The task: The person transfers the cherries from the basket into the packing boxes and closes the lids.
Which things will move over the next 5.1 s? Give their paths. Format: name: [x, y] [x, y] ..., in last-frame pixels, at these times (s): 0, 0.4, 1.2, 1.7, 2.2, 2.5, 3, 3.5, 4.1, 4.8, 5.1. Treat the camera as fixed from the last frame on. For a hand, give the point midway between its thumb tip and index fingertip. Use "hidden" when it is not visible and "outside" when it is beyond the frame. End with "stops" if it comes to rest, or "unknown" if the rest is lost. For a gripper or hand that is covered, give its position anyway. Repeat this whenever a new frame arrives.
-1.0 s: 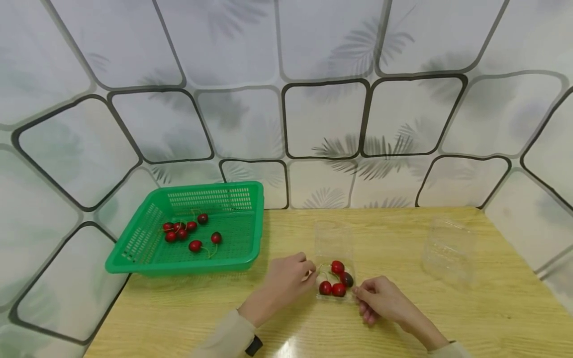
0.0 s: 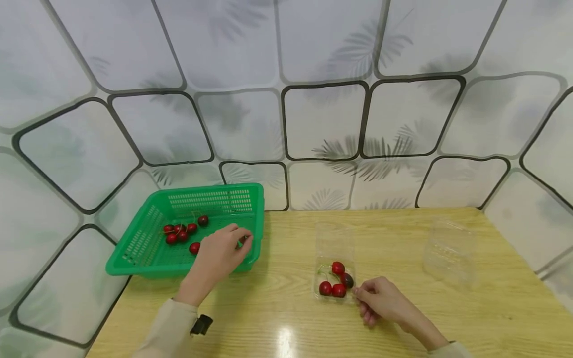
pair of red cherries with stems: [196, 248] [196, 248] [196, 248] [212, 240] [211, 239] [211, 241] [217, 240] [228, 235] [252, 238] [285, 254] [295, 263]
left hand: [253, 240] [223, 233] [214, 248] [212, 252] [211, 248] [210, 241] [212, 232] [223, 224] [244, 225] [274, 243] [288, 250]

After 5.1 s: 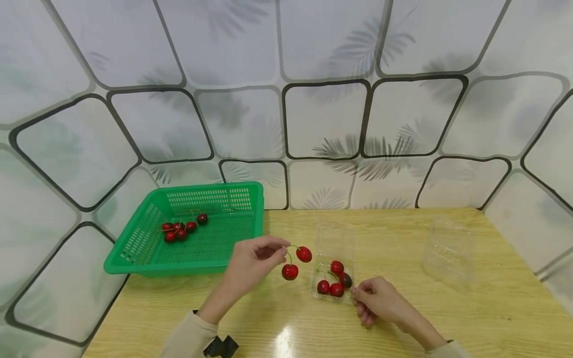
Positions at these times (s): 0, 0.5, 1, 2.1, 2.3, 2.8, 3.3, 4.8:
pair of red cherries with stems: [296, 263] [316, 277] [325, 278] [326, 277] [326, 278] [327, 276] [326, 278] [326, 273]
left hand: [288, 249] [308, 262] [319, 263] [322, 263] [321, 262] [327, 261] [333, 268] [326, 275]

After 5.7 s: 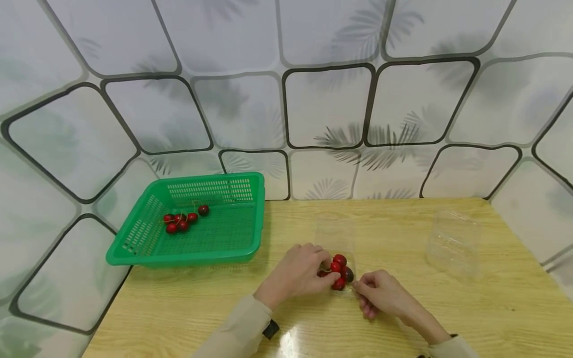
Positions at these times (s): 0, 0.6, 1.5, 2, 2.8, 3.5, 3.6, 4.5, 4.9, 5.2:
left hand: [330, 272] [333, 267] [316, 289] [317, 294] [317, 295] [312, 288] [311, 288] [310, 289] [308, 279] [309, 276]
right hand: [354, 291] [354, 291] [356, 291] [357, 239] [350, 214] [346, 232] [346, 235] [344, 253] [343, 261] [344, 265]

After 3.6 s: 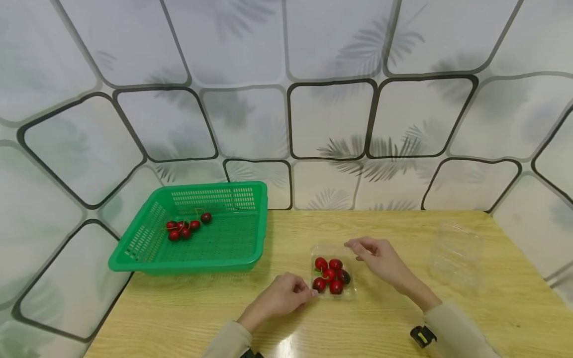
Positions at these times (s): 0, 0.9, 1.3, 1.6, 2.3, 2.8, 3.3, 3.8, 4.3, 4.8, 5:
left hand: [313, 298] [312, 298] [310, 288] [311, 285] [311, 291] [311, 296] stops
right hand: [348, 244] [346, 262] [345, 270] [346, 274] [356, 291] [354, 298] [355, 302] stops

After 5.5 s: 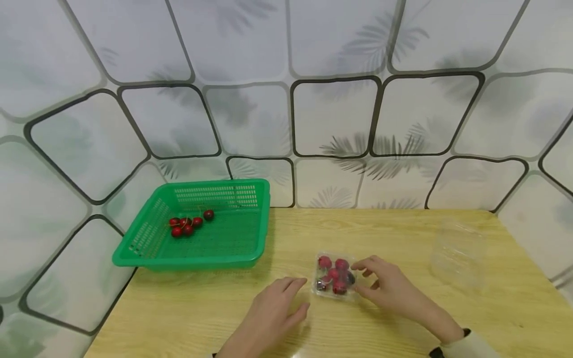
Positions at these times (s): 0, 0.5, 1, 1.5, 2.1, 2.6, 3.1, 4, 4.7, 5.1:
clear plastic clamshell box: [336, 275] [336, 268] [347, 243] [351, 228] [357, 223] stops
clear plastic clamshell box: [458, 256] [458, 256] [458, 256] [458, 256] [458, 256] [458, 256] [459, 257] [442, 254] [376, 286] [352, 292]
left hand: [306, 290] [297, 298] [292, 303] [294, 309] [291, 312] [287, 302] [260, 262] [202, 223] [194, 231] [193, 231]
right hand: [351, 281] [339, 276] [348, 249] [351, 231] [370, 228] [462, 260] [475, 286] [464, 279] [412, 300] [386, 303]

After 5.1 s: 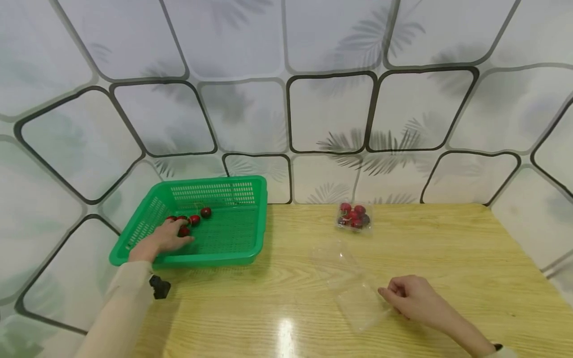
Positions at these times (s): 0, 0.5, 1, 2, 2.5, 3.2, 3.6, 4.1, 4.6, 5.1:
clear plastic clamshell box: [350, 286] [345, 279] [345, 279] [343, 278] [343, 277] [340, 276] stops
pair of red cherries with stems: hidden hidden [193, 242] [193, 241] [211, 224] [228, 226] [239, 233] [265, 248] [306, 278] [327, 291]
left hand: [190, 230] [193, 233] [194, 237] [196, 228] [201, 227] [217, 229] [225, 231] [248, 247] [291, 274] [313, 287]
right hand: [384, 297] [367, 307] [367, 321] [362, 320] [361, 320] [360, 315] [357, 315] stops

